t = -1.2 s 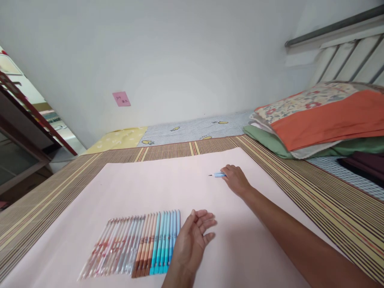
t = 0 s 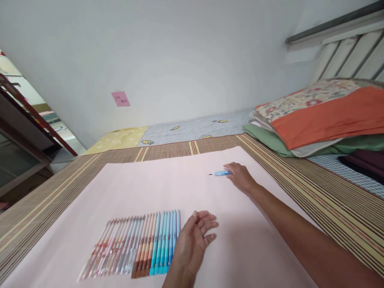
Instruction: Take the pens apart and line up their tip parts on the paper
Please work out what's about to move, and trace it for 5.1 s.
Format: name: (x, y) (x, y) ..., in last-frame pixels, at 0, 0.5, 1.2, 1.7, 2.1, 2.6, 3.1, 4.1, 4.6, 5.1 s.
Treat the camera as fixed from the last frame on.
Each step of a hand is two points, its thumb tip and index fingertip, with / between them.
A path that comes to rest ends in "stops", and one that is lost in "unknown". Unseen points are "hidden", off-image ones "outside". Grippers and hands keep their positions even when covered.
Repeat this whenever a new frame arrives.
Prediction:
blue pen with bear-shaped top: (178, 227) (178, 227) (178, 227) (178, 227) (178, 227) (178, 227) (178, 227) (207, 200) (199, 220) (199, 212)
left hand: (196, 210)/(207, 214) (200, 213)/(211, 217) (204, 216)/(215, 220) (204, 217)/(215, 221) (204, 217)/(215, 221) (207, 220)/(220, 226) (172, 221)/(182, 230) (174, 210)/(178, 213) (186, 215)/(185, 212) (194, 217)/(190, 214)

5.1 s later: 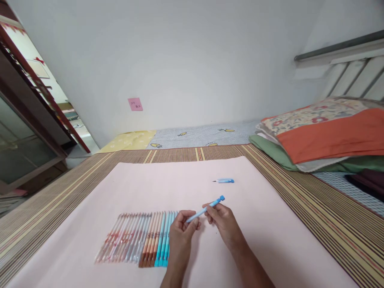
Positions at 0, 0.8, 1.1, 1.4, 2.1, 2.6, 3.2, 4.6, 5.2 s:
blue pen with bear-shaped top: (206, 209) (208, 205) (208, 206) (209, 208) (208, 210) (207, 210) (209, 210) (190, 230) (197, 223)
white pen refill: hidden hidden hidden hidden hidden hidden hidden (198, 205) (206, 208)
left hand: (198, 217)/(195, 215) (195, 214)/(201, 227) (199, 216)/(198, 227) (200, 217)/(200, 227) (192, 213)/(201, 227) (191, 213)/(200, 222) (194, 214)/(200, 226) (186, 214)/(190, 221) (195, 219)/(194, 221)
right hand: (206, 205)/(203, 208) (208, 204)/(203, 212) (204, 206)/(199, 208) (206, 206)/(201, 209) (206, 207)/(199, 208) (206, 206)/(199, 207) (207, 206)/(200, 206) (186, 221)/(183, 236) (208, 207)/(204, 203)

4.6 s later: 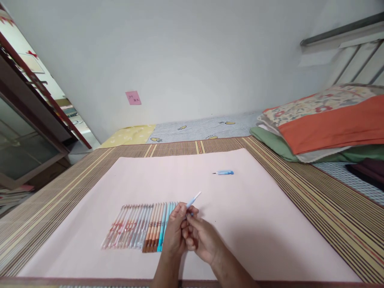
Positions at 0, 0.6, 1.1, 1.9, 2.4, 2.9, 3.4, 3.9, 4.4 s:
blue pen with bear-shaped top: (190, 219) (196, 212) (195, 211) (190, 222) (195, 226) (195, 222) stops
pale blue pen tip section: (190, 204) (192, 208) (192, 208) (193, 206) (197, 211) (225, 180) (225, 175) stops
white pen refill: (197, 196) (205, 199) (214, 195) (186, 203) (194, 205) (196, 209) stops
left hand: (185, 204)/(190, 211) (195, 208)/(193, 211) (195, 210)/(193, 208) (191, 208)/(192, 204) (199, 212)/(200, 210) (189, 207)/(193, 207) (190, 208)/(193, 208) stops
right hand: (186, 210)/(183, 225) (206, 198)/(203, 194) (219, 190)/(214, 191) (195, 206)/(199, 210) (205, 211)/(204, 213) (233, 178)/(231, 178) (232, 176)/(230, 176) (232, 175)/(230, 175) (230, 173)/(230, 177)

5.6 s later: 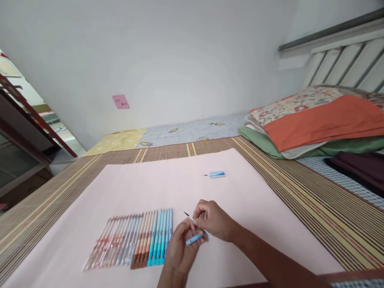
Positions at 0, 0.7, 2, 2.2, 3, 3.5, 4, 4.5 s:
blue pen with bear-shaped top: (194, 238) (195, 233) (196, 233) (196, 233) (197, 234) (197, 231) (198, 231) (197, 228)
white pen refill: (192, 220) (214, 183) (213, 181) (213, 179) (217, 179) (214, 179) stops
left hand: (192, 220)/(193, 227) (190, 218)/(190, 221) (190, 217)/(191, 221) (190, 217)/(191, 221) (191, 217)/(192, 222) (191, 217)/(192, 220) stops
right hand: (196, 224)/(197, 225) (218, 181)/(216, 183) (216, 181)/(214, 183) (220, 181)/(215, 183) (226, 179)/(227, 178) (221, 183)/(219, 180) (235, 180)/(231, 178) (211, 200)/(209, 202)

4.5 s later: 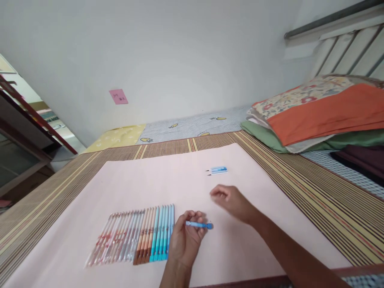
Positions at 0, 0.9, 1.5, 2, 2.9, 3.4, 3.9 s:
blue pen with bear-shaped top: (199, 225) (219, 179) (221, 175) (222, 176) (221, 175) (218, 174) (222, 174)
left hand: (190, 211)/(192, 216) (187, 208)/(197, 210) (189, 209)/(197, 211) stops
right hand: (213, 196)/(211, 198) (222, 177)/(221, 181) (228, 174)/(224, 173) (229, 176)/(228, 175) (225, 175)/(223, 175) (222, 174)/(221, 176) (232, 174)/(226, 169)

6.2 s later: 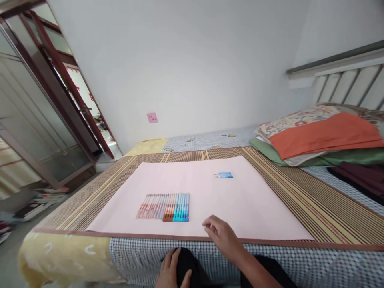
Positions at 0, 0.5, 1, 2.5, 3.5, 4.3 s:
blue pen with bear-shaped top: (187, 208) (187, 209) (207, 199) (218, 190) (219, 190) (229, 186)
right hand: (206, 227)/(203, 230) (187, 226)/(185, 220) (220, 201)/(216, 201) (217, 184)/(215, 189) (217, 185)/(217, 191) (222, 183)/(222, 185)

